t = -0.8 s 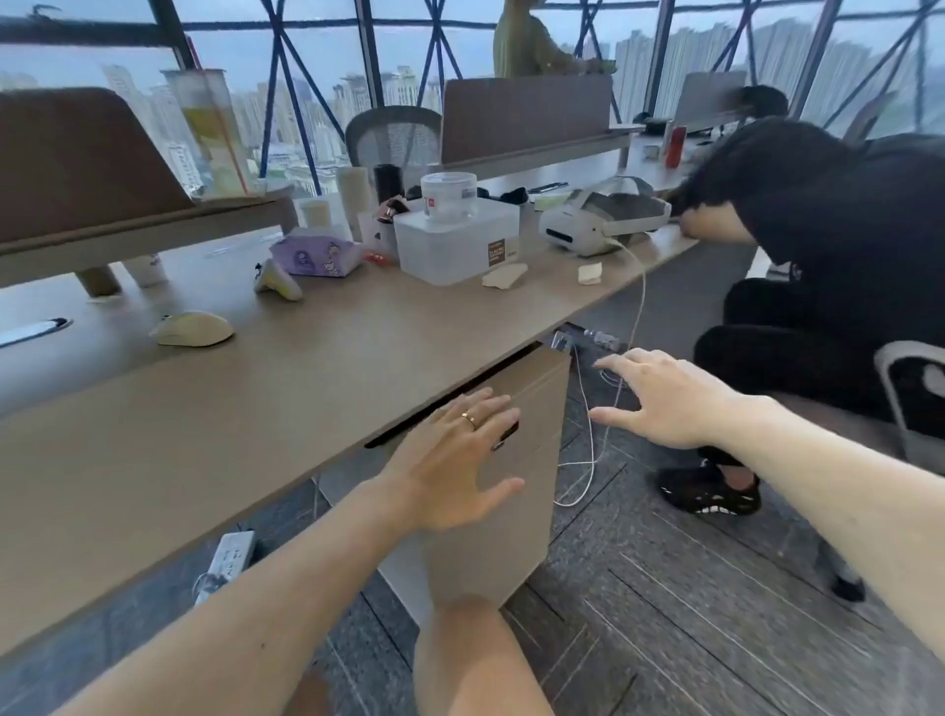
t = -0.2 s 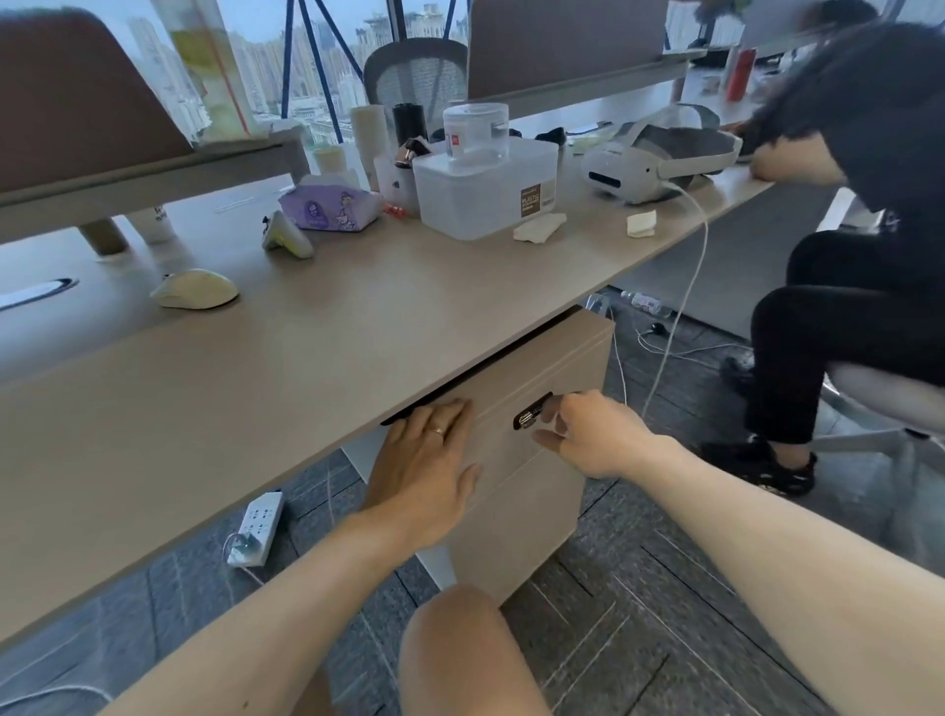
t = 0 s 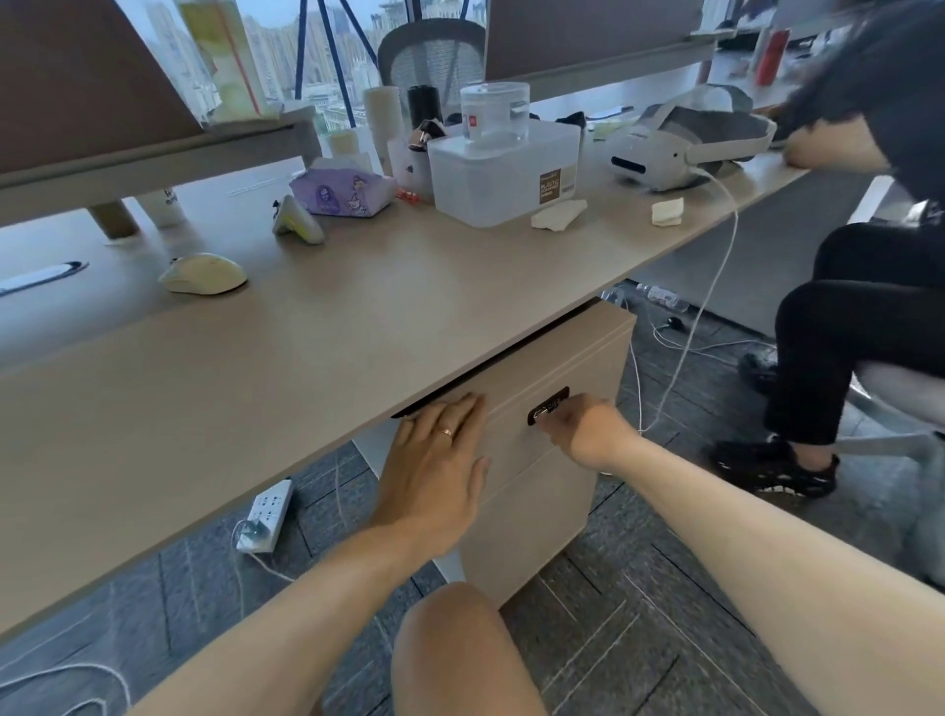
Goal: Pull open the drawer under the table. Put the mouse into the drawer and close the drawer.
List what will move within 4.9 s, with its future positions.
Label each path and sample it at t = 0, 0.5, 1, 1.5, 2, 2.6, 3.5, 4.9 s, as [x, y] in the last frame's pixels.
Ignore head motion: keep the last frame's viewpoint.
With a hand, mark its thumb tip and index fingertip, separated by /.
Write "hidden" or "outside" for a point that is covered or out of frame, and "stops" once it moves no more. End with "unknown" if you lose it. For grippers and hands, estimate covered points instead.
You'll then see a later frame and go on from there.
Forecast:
beige drawer with black lock: [534, 421] [534, 421] [576, 452] [637, 502] [648, 511] [621, 491] stops
cream computer mouse: [204, 275] [204, 275] [204, 275] [204, 275] [204, 275] [204, 275] [204, 275] [497, 286]
left hand: [485, 453]/[483, 395] [491, 451]/[482, 394] [507, 447]/[485, 393] [541, 498]/[487, 392] [542, 521]/[487, 395] [535, 395]/[511, 317] [89, 384]/[75, 351] [245, 385]/[204, 320]
right hand: [537, 421]/[552, 442] [545, 414]/[540, 428] [589, 452]/[579, 466] [697, 535]/[678, 553] [727, 560]/[706, 579] [669, 445]/[711, 475] [161, 305]/[164, 256] [506, 317]/[480, 241]

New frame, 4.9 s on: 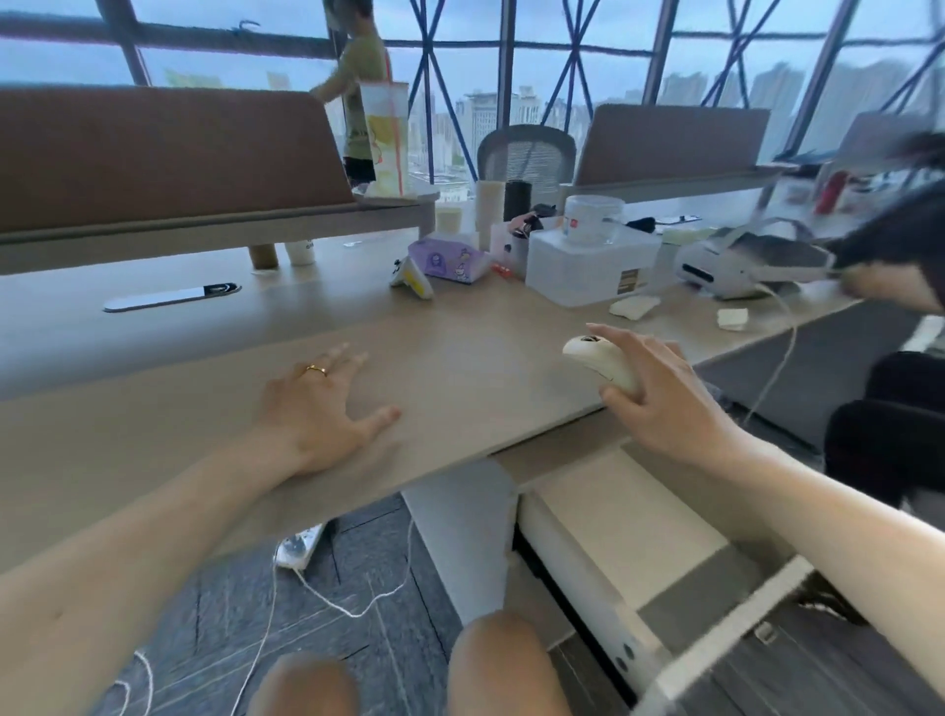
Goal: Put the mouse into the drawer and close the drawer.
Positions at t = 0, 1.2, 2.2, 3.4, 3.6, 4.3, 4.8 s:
beige drawer with black lock: [679, 576] [679, 576] [679, 576] [623, 519] [609, 507] [599, 487] [599, 485]
cream computer mouse: [602, 362] [645, 524] [599, 475] [599, 475] [599, 475] hidden hidden
left hand: [399, 406]/[365, 350] [623, 572]/[585, 446] [622, 573]/[585, 447] [615, 531]/[569, 449] [578, 505]/[566, 452] [527, 497]/[560, 459] [523, 500]/[560, 462]
right hand: [606, 387]/[593, 326] [660, 549]/[645, 485] [711, 498]/[702, 448] [655, 479]/[674, 467] [636, 458]/[654, 451] [625, 445]/[645, 437] [623, 454]/[628, 436]

